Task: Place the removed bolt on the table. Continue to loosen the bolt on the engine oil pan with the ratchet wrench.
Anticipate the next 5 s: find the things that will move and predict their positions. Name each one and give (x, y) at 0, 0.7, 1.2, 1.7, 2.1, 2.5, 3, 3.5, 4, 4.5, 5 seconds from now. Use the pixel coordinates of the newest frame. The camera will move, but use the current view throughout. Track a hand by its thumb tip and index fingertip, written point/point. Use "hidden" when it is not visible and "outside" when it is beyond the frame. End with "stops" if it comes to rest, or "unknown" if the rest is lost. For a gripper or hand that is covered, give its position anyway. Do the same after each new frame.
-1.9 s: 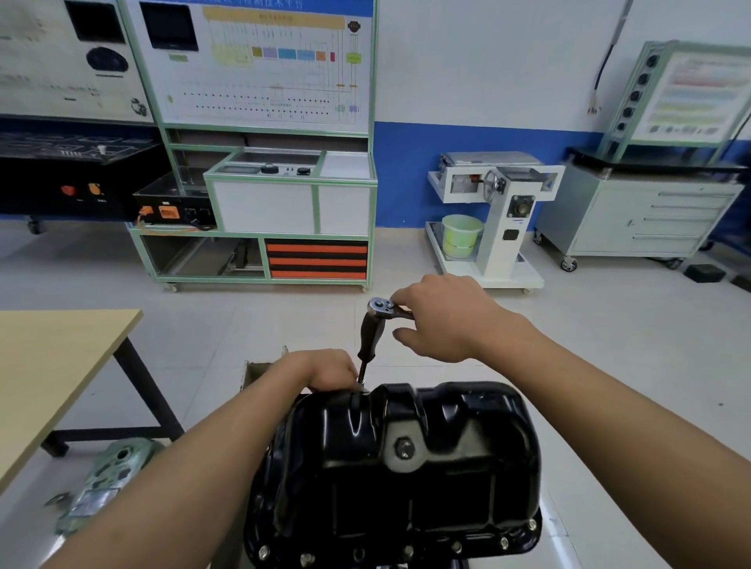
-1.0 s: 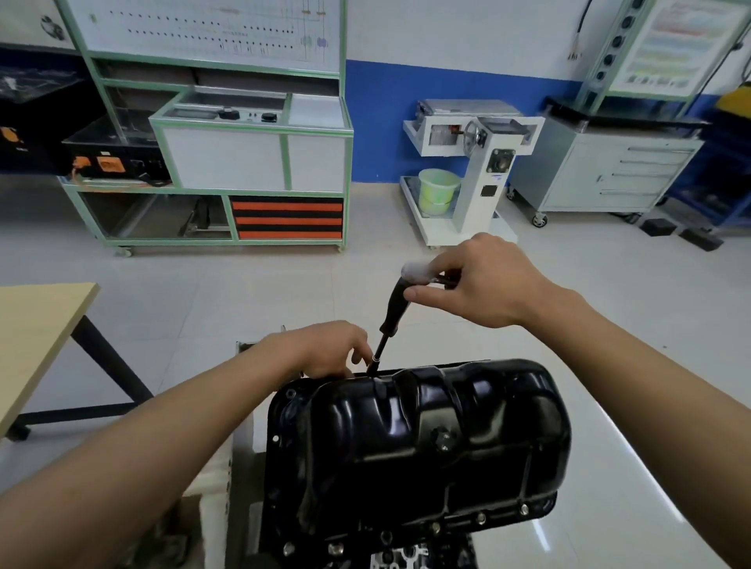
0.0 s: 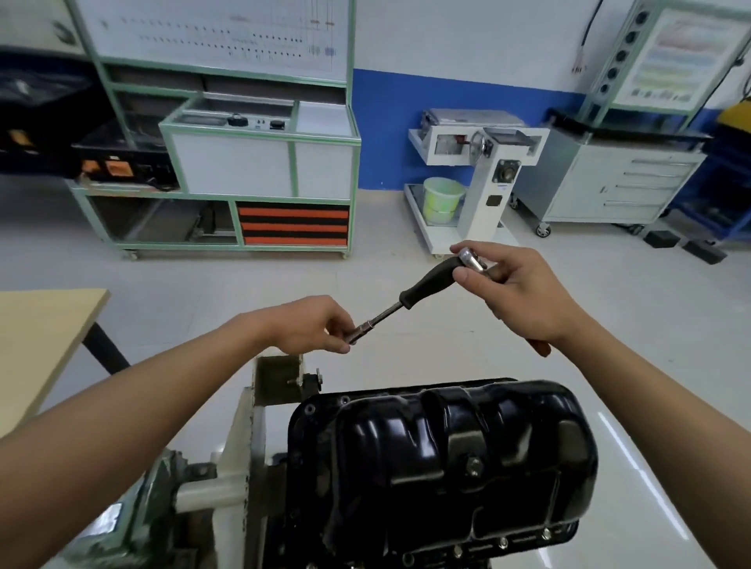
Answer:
red-handled ratchet wrench with socket extension: (453, 269) outside outside outside (178, 249) (441, 265) (466, 308) (466, 317) (466, 329) (459, 315) (476, 331)
small metal bolt: (350, 340) (16, 553) outside hidden hidden hidden hidden hidden hidden hidden hidden
left hand: (350, 346)/(348, 347) outside outside outside (199, 284)/(204, 277) (451, 291)/(439, 296) (481, 326)/(478, 327) (462, 343)/(479, 337) (475, 343)/(485, 345) (470, 338)/(478, 328) (476, 339)/(469, 345)
right hand: (458, 268)/(450, 254) outside outside outside (159, 258)/(163, 258) (433, 279)/(444, 277) (462, 315)/(463, 311) (464, 337)/(467, 332) (521, 333)/(493, 339) (491, 291)/(458, 289) (510, 374)/(506, 360)

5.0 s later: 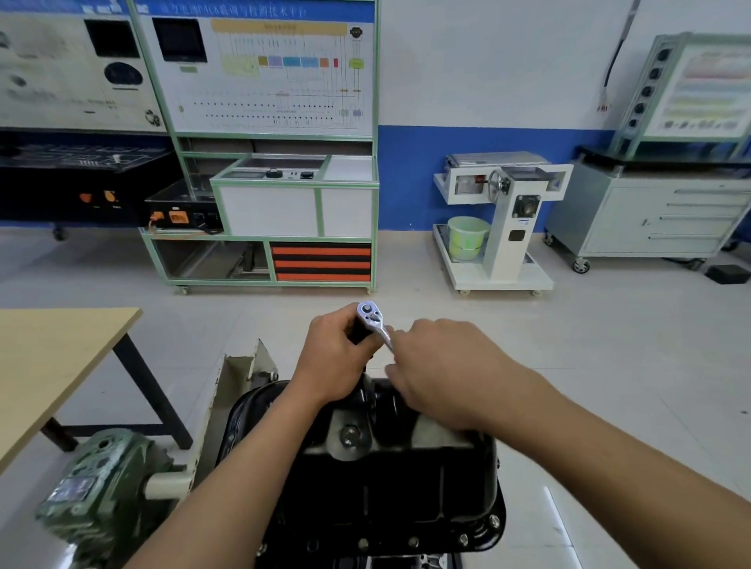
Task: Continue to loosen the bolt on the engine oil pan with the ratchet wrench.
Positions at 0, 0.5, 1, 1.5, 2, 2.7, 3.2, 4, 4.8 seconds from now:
red-handled ratchet wrench with socket extension: (373, 319) (386, 316) (379, 311) (376, 318) (368, 308) (371, 322) (376, 307) (371, 311) (383, 305)
left hand: (384, 331)/(377, 337) (394, 341)/(391, 341) (388, 326)/(388, 328) (393, 336)/(387, 338) (379, 329)/(382, 323) (380, 332)/(383, 337) (381, 333)/(390, 318) (376, 325)/(382, 318) (387, 332)/(388, 321)
right hand: (386, 352)/(393, 344) (411, 298)/(379, 299) (387, 363)/(387, 337) (441, 311)/(414, 308) (405, 303)/(383, 260) (383, 358)/(420, 377) (414, 310)/(374, 261) (378, 362)/(411, 363) (423, 296)/(404, 291)

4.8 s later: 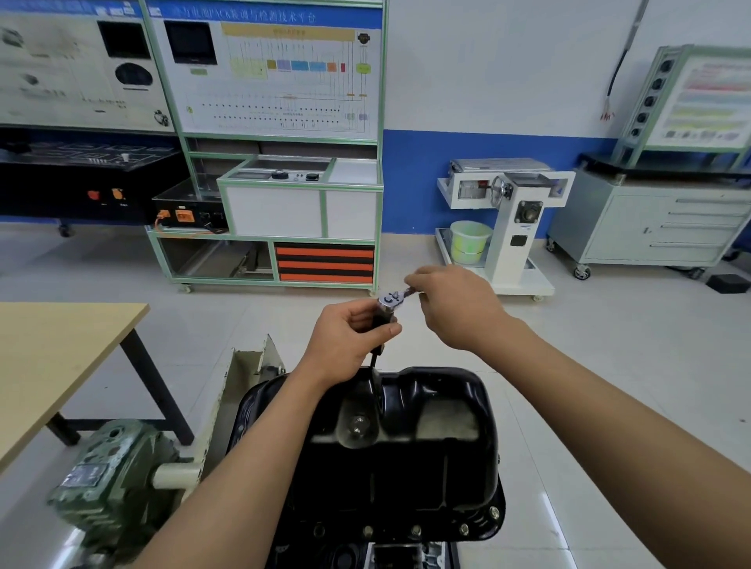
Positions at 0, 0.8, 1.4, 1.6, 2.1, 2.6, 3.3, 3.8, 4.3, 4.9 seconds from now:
left hand: (395, 329)/(396, 318) (397, 334)/(395, 322) (387, 325)/(387, 316) (391, 324)/(385, 310) (397, 334)/(391, 314) (385, 327)/(388, 311) (390, 328)/(385, 306) (387, 325)/(383, 302) (384, 331)/(390, 312) (390, 325)/(396, 314)
right hand: (430, 295)/(411, 289) (431, 297)/(416, 300) (436, 290)/(427, 297) (420, 325)/(426, 324) (426, 309)/(418, 306) (406, 277)/(390, 270) (379, 353)/(422, 365) (428, 323)/(436, 324) (414, 282)/(386, 271) (368, 349)/(417, 352)

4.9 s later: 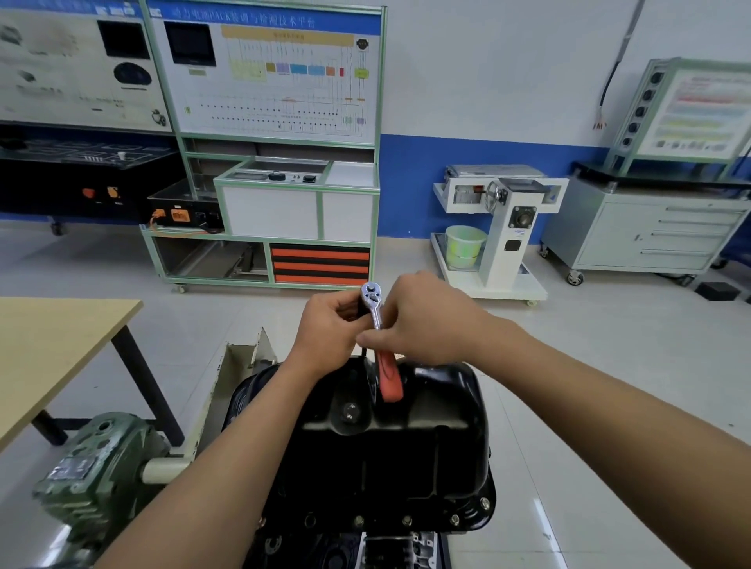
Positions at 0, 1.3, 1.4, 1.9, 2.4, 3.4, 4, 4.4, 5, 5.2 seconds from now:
left hand: (384, 314)/(390, 304) (380, 322)/(380, 306) (381, 316)/(379, 300) (377, 326)/(385, 301) (383, 327)/(383, 306) (378, 332)/(386, 314) (379, 327)/(379, 307) (384, 332)/(386, 311) (386, 333)/(388, 315) (380, 326)/(383, 306)
right hand: (362, 335)/(409, 338) (368, 346)/(421, 356) (380, 338)/(422, 348) (412, 279)/(383, 276) (395, 307)/(410, 312) (398, 283)/(365, 281) (366, 328)/(406, 330) (405, 296)/(392, 292) (395, 296)/(382, 298) (393, 302)/(399, 301)

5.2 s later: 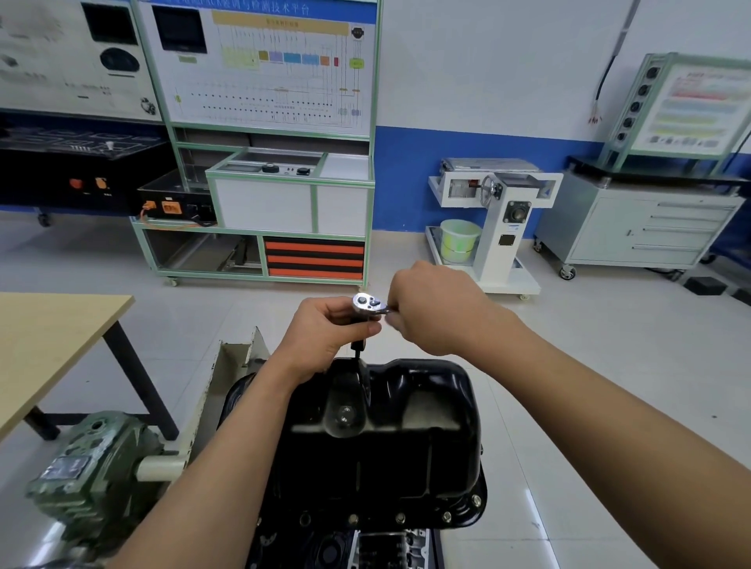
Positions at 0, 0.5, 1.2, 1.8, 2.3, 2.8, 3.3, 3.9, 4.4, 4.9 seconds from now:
red-handled ratchet wrench with socket extension: (370, 306) (366, 308) (372, 302) (367, 313) (367, 310) (370, 308) (368, 311) (386, 307) (384, 312) (377, 304)
left hand: (375, 329)/(378, 309) (376, 328)/(378, 309) (381, 336)/(379, 319) (372, 335)/(370, 316) (379, 345)/(382, 324) (377, 336)/(382, 314) (378, 333)/(379, 311) (376, 335)/(385, 317) (376, 329)/(374, 311) (373, 336)/(382, 308)
right hand: (388, 306)/(394, 304) (380, 315)/(380, 314) (386, 293)/(363, 290) (360, 333)/(399, 340) (385, 300)/(355, 295) (384, 306)/(382, 301) (382, 318)/(387, 314) (401, 299)/(378, 292) (378, 330)/(426, 336) (408, 291)/(372, 280)

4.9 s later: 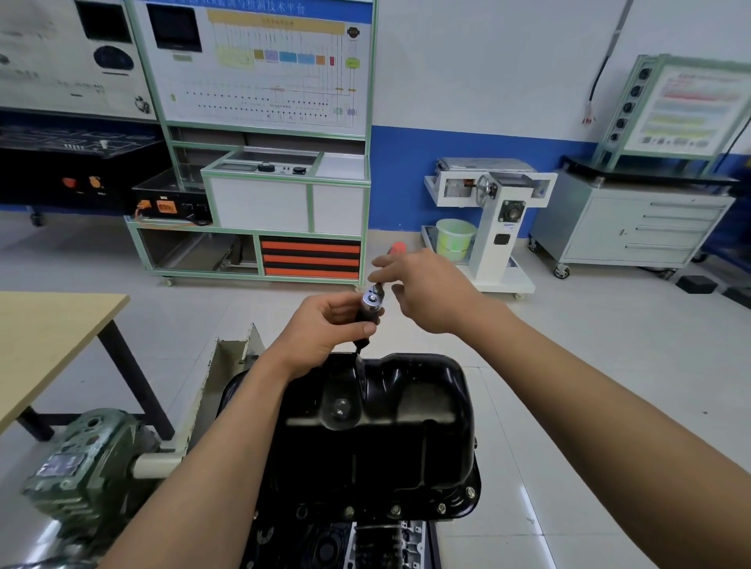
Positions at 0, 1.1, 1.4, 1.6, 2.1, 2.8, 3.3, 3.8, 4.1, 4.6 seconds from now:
left hand: (368, 331)/(377, 303) (371, 327)/(375, 302) (367, 325)/(373, 301) (370, 326)/(373, 304) (363, 325)/(356, 309) (366, 327)/(373, 307) (364, 323)/(363, 304) (369, 330)/(377, 303) (371, 331)/(378, 307) (371, 324)/(366, 304)
right hand: (402, 286)/(367, 276) (395, 291)/(379, 288) (383, 283)/(364, 274) (385, 283)/(378, 284) (354, 333)/(395, 339) (388, 286)/(361, 281) (359, 328)/(385, 341) (403, 291)/(373, 289) (392, 280)/(370, 285) (366, 323)/(384, 332)

